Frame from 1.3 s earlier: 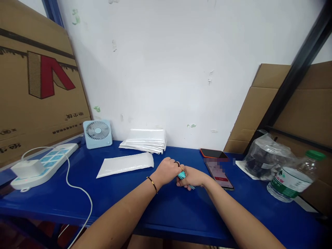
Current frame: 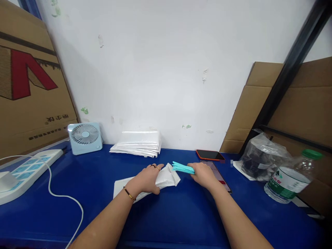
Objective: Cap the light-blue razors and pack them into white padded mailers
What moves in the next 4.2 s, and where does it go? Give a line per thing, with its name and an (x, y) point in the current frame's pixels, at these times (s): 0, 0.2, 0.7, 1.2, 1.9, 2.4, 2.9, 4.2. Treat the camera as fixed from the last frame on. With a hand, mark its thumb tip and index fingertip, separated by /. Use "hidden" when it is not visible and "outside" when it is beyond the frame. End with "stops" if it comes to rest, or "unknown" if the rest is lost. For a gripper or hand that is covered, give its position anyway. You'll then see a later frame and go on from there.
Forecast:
white padded mailer: (147, 183) (149, 177) (144, 180) (148, 181) (152, 182) (152, 187) (151, 189) (149, 188)
bunch of light-blue razors: (185, 168) (184, 169) (179, 173) (178, 181) (183, 182) (180, 188) (180, 190) hidden
left hand: (158, 193)/(165, 164) (156, 183)/(164, 157) (157, 184)/(166, 159) (167, 192)/(174, 163) (152, 174)/(145, 159) (150, 183)/(143, 166) (146, 208)/(156, 177) (145, 209)/(157, 179)
right hand: (193, 173)/(191, 172) (194, 172)/(190, 171) (190, 170)/(187, 171) (181, 178)/(174, 168) (199, 164)/(189, 164) (191, 168)/(185, 166) (186, 200)/(181, 183) (177, 194)/(174, 193)

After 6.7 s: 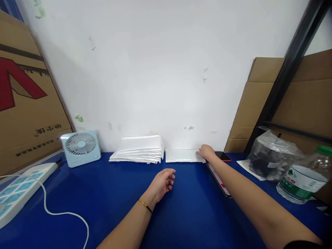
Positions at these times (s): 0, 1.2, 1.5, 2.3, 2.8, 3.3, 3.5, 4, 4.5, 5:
white padded mailer: (140, 142) (155, 158) (168, 154) (132, 170) (147, 162) (134, 183) (131, 182) stops
bunch of light-blue razors: hidden hidden hidden (195, 186) (186, 199) (194, 211) stops
light-blue razor: hidden hidden hidden hidden hidden (182, 186) (184, 189) (181, 179) stops
left hand: (173, 170)/(174, 172) (158, 154)/(152, 144) (181, 151)/(166, 140) (139, 162)/(132, 156) (158, 160)/(149, 147) (157, 188)/(156, 167) (178, 186)/(176, 181) (175, 178)/(174, 175) (178, 186)/(176, 187) (181, 184)/(178, 182)
right hand: (195, 150)/(196, 149) (186, 158)/(184, 158) (191, 166)/(185, 163) (200, 163)/(198, 170) (190, 167)/(190, 175) (185, 183)/(186, 184) (187, 186)/(188, 186) (191, 173)/(191, 172) (194, 187)/(193, 186) (198, 185)/(197, 184)

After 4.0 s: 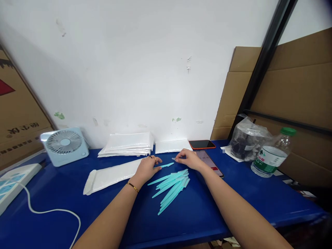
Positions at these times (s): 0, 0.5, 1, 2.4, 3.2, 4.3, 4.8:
left hand: (162, 167)/(162, 164) (164, 173)/(163, 174) (167, 171)/(165, 170) (165, 169)/(162, 172) (167, 173)/(165, 175) unknown
right hand: (177, 161)/(177, 160) (179, 173)/(179, 172) (183, 170)/(183, 170) (181, 165)/(182, 168) (182, 173)/(183, 172) unknown

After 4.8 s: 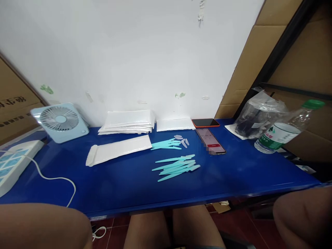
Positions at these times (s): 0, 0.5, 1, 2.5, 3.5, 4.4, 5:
light-blue razor: (174, 159) (174, 159) (173, 152) hidden hidden hidden hidden
light-blue razor: hidden hidden hidden (171, 164) (176, 158) hidden hidden

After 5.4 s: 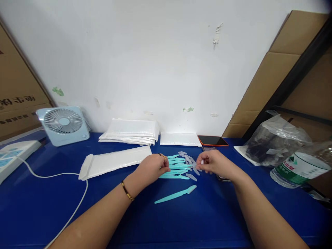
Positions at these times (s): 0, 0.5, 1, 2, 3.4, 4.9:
light-blue razor: (176, 195) (184, 194) (172, 157) (172, 159) hidden hidden
left hand: (172, 172)/(168, 171) (180, 196)/(177, 194) (167, 161)/(165, 163) (171, 162)/(172, 161) (163, 160)/(162, 164) (171, 171)/(170, 170)
right hand: (197, 171)/(198, 170) (197, 195)/(196, 189) (193, 160)/(192, 162) (188, 161)/(186, 158) (190, 157)/(188, 159) (186, 154)/(182, 153)

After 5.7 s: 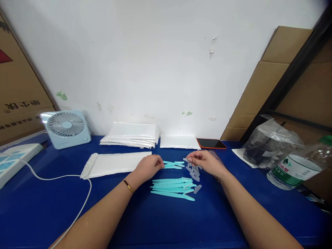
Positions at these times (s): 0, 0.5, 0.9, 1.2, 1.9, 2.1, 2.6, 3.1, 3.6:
light-blue razor: hidden hidden (175, 179) (173, 173) (171, 166) (172, 167) hidden hidden hidden
clear razor cap: (186, 160) (181, 164) hidden hidden hidden hidden hidden hidden hidden
clear razor cap: hidden hidden (188, 169) (186, 165) (185, 165) (181, 166) hidden hidden hidden
clear razor cap: hidden hidden hidden hidden hidden hidden (191, 176) (188, 172) (186, 170)
left hand: (163, 165)/(161, 167) (165, 165)/(164, 165) (174, 181)/(170, 180) (169, 172)/(167, 175) (166, 165)/(166, 168) (167, 166)/(167, 168) (167, 175)/(166, 176) (164, 170)/(162, 174) (165, 169)/(163, 172)
right hand: (190, 159)/(187, 160) (184, 162)/(181, 162) (190, 170)/(192, 171) (192, 167)/(190, 168) (188, 166)/(187, 167) (185, 166)/(183, 166) (194, 180)/(195, 179) (191, 172)/(188, 176) (188, 170)/(187, 172)

